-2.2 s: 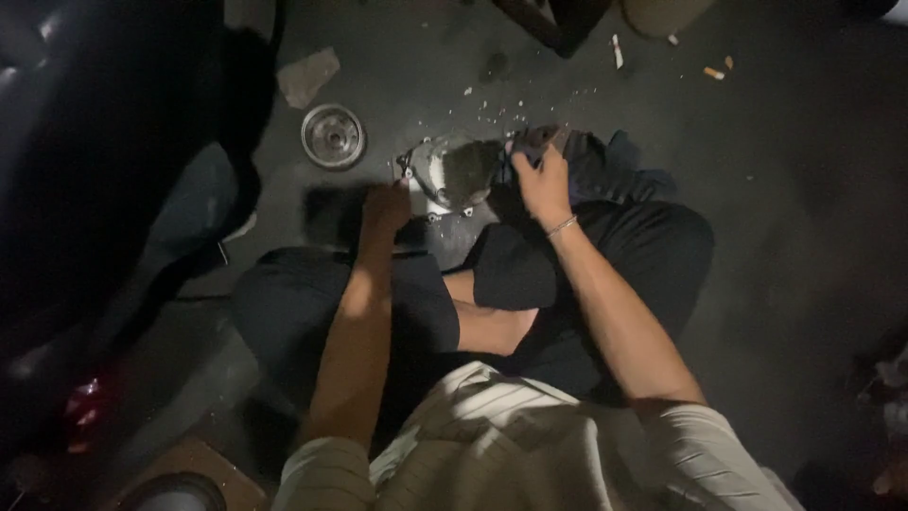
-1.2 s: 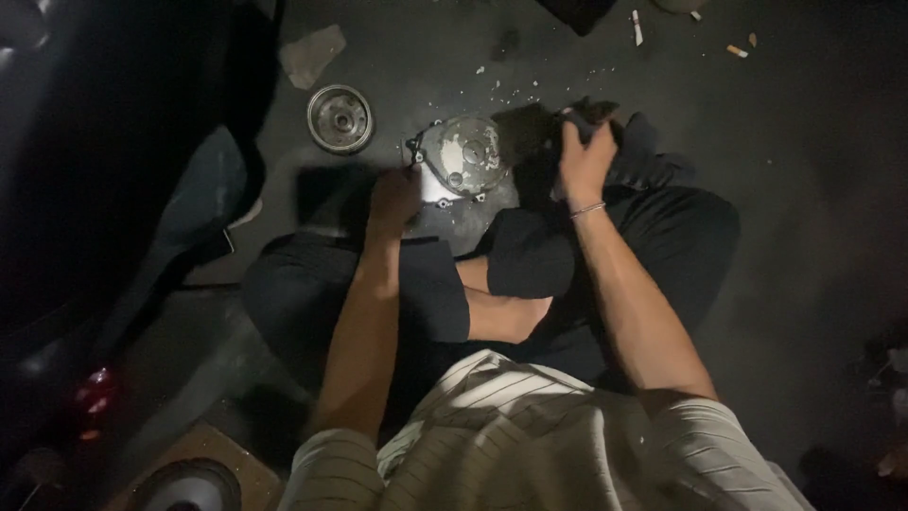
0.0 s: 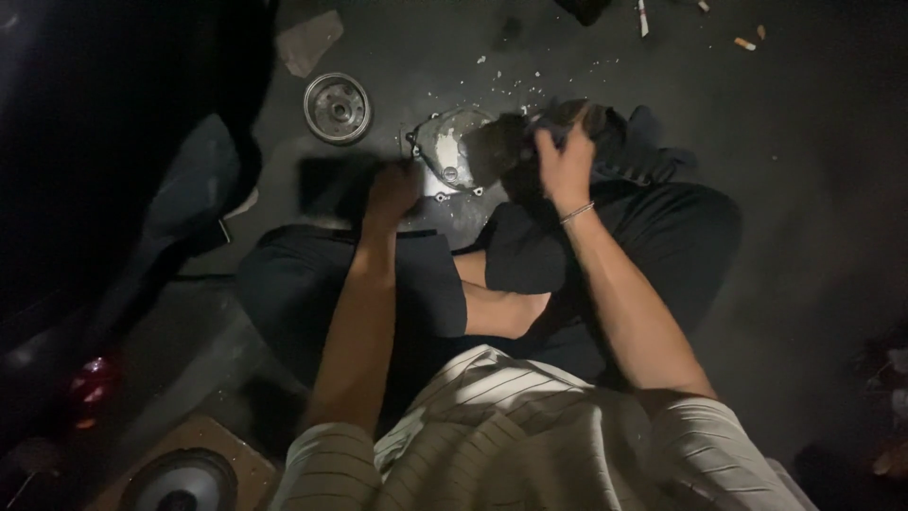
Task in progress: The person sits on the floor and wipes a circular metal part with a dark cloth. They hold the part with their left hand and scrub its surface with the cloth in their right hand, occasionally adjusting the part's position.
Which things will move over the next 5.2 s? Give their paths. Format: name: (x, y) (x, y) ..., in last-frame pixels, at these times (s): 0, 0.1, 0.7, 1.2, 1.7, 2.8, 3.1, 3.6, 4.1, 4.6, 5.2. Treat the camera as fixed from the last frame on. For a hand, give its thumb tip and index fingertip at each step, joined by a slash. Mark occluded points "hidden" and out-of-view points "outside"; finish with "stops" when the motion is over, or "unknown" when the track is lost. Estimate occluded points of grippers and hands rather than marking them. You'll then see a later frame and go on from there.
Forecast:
wide dark paintbrush: (502, 145) (524, 127) (517, 135) (494, 143) (514, 136) (507, 137) (518, 130) (495, 143) (506, 139) (486, 148) (506, 126)
small brownish sandpaper scrap: hidden hidden hidden (411, 145) (411, 148) (407, 140) (405, 141) (399, 136) (394, 126) stops
left hand: (419, 165)/(413, 182) (419, 164)/(413, 181) (394, 175)/(396, 168) (401, 168)/(407, 167) (394, 163)/(400, 172) (403, 163)/(395, 176) (408, 153)/(396, 167) (401, 146)/(397, 160) (376, 140)/(377, 147) (379, 153)/(382, 161) (414, 146)/(399, 158)
right hand: (541, 129)/(547, 122) (559, 116)/(563, 113) (557, 121)/(561, 114) (539, 124)/(545, 115) (562, 121)/(564, 111) (544, 124)/(554, 118) (558, 127)/(565, 116) (543, 123)/(551, 115) (551, 116)/(553, 111) (522, 131)/(528, 127) (546, 119)/(551, 116)

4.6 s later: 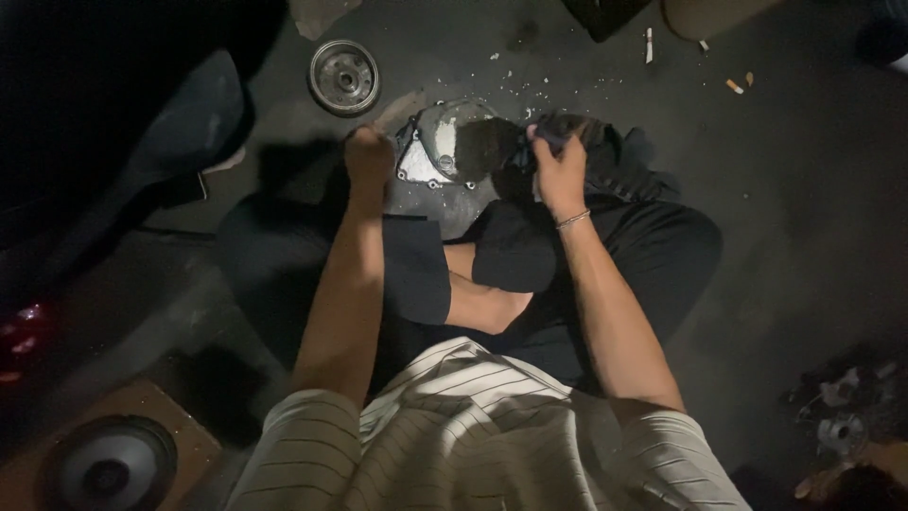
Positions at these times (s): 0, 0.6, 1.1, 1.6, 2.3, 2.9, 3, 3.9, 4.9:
wide dark paintbrush: (494, 143) (515, 125) (485, 144) (528, 126) (513, 127) (516, 141) (498, 159) (488, 155) (508, 157)
dark cloth: (604, 159) (619, 159) (605, 159) (619, 157) (608, 156) (615, 167) (611, 164) (606, 180) (619, 176)
left hand: (380, 133)/(380, 142) (416, 133)/(399, 142) (401, 135)/(392, 144) (393, 133)/(389, 137) (364, 135)/(361, 116) (343, 154)/(331, 155) (344, 156)/(332, 156) (344, 162)/(332, 146) (341, 163)/(327, 148)
right hand: (531, 132)/(536, 129) (555, 124)/(560, 122) (523, 142)/(529, 135) (566, 130)/(572, 120) (554, 128)/(565, 112) (557, 138)/(566, 129) (541, 149)/(548, 138) (519, 158)/(528, 144) (548, 157)/(554, 148)

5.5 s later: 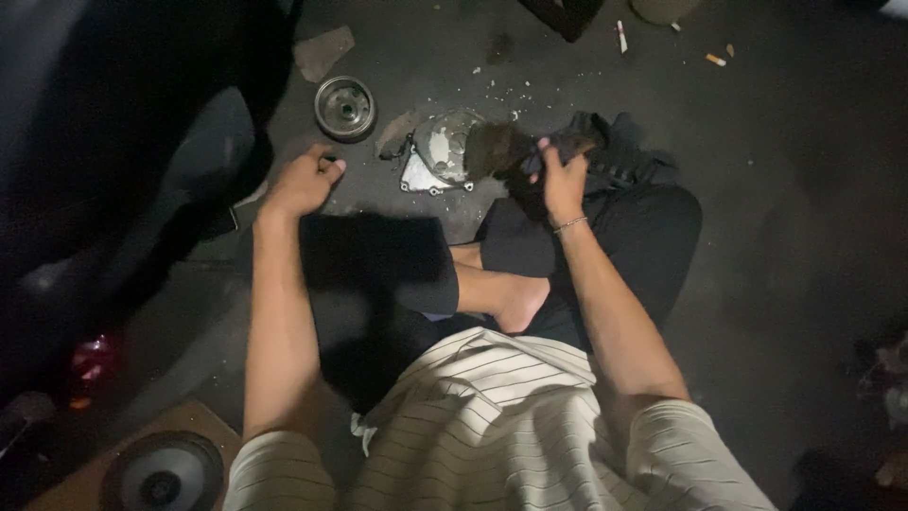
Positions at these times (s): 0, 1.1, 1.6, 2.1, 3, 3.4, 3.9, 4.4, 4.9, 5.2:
wide dark paintbrush: (501, 148) (493, 152) (482, 143) (478, 160) (505, 130) (478, 150) (491, 138) (497, 131) (519, 135) (492, 144)
dark cloth: (600, 153) (596, 150) stops
left hand: (341, 164)/(333, 154) (355, 178)/(342, 165) (346, 162)/(347, 145) (385, 175)/(375, 176) (390, 174)/(380, 171) stops
right hand: (543, 146)/(540, 155) (533, 146)/(540, 139) (518, 141)/(527, 129) (519, 158)/(522, 157) (534, 136)/(539, 135) (524, 137)/(525, 146) (540, 135)/(537, 143) (540, 130)/(533, 143) (566, 134)/(550, 152) (538, 134)/(536, 146)

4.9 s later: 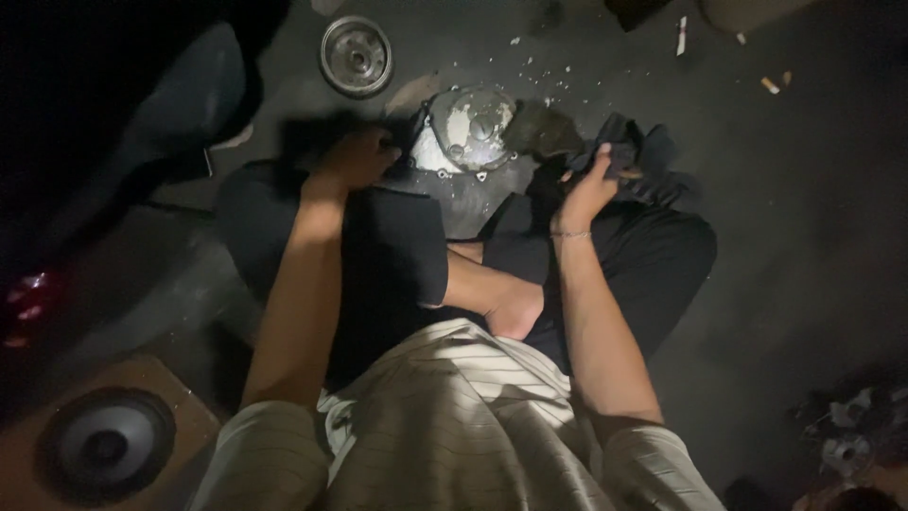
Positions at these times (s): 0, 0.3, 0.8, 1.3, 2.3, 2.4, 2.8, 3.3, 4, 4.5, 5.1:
wide dark paintbrush: (549, 133) (518, 138) (488, 139) (481, 131) (501, 123) (502, 119) (500, 120) (503, 125) (504, 128) (489, 127) (511, 115)
dark cloth: (634, 159) (628, 164) (619, 161) (616, 163) (615, 161) (615, 159) (609, 157) (609, 156) (610, 159) (608, 155) (617, 154)
right hand: (600, 145)/(578, 160) (571, 139)/(565, 150) (537, 145)/(530, 164) (528, 144)/(522, 161) (545, 131)/(534, 158) (541, 133)/(538, 151) (533, 154)/(541, 140) (544, 138)/(542, 148) (555, 135)/(552, 141) (542, 135)/(542, 148) (560, 129)/(562, 139)

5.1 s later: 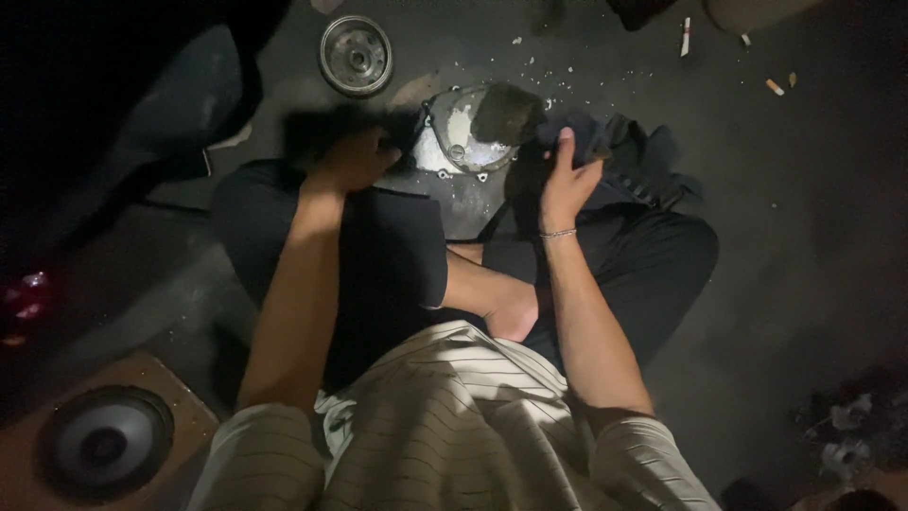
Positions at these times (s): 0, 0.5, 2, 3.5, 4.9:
wide dark paintbrush: (514, 115) (535, 114) (512, 140) (533, 126) (511, 146)
right hand: (563, 129)/(564, 139) (589, 132)/(591, 139) (574, 140)/(578, 135) (580, 138)/(578, 148) (568, 145)/(577, 141)

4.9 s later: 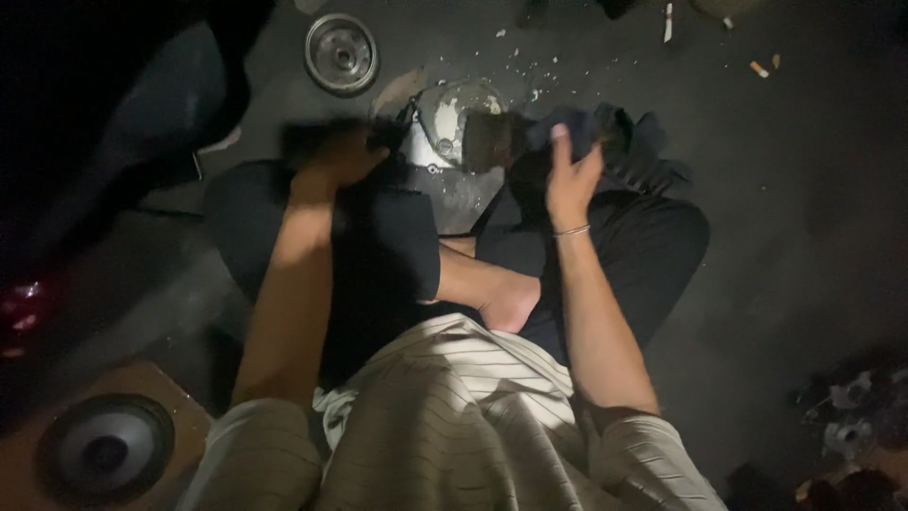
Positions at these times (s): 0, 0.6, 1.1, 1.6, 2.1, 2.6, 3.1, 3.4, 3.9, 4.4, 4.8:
wide dark paintbrush: (501, 139) (504, 132) (535, 115) (512, 136) (533, 126) (535, 134) (538, 135) (533, 135) (538, 130) (527, 153) (532, 141)
right hand: (557, 135)/(566, 131) (569, 127)/(574, 138) (566, 130)/(577, 131) (551, 127)/(555, 141) (573, 129)/(585, 130) (575, 131)/(581, 135) (568, 129)/(574, 142) (557, 133)/(563, 144) (565, 132)/(575, 136) (558, 136)/(565, 145) (563, 133)/(563, 149)

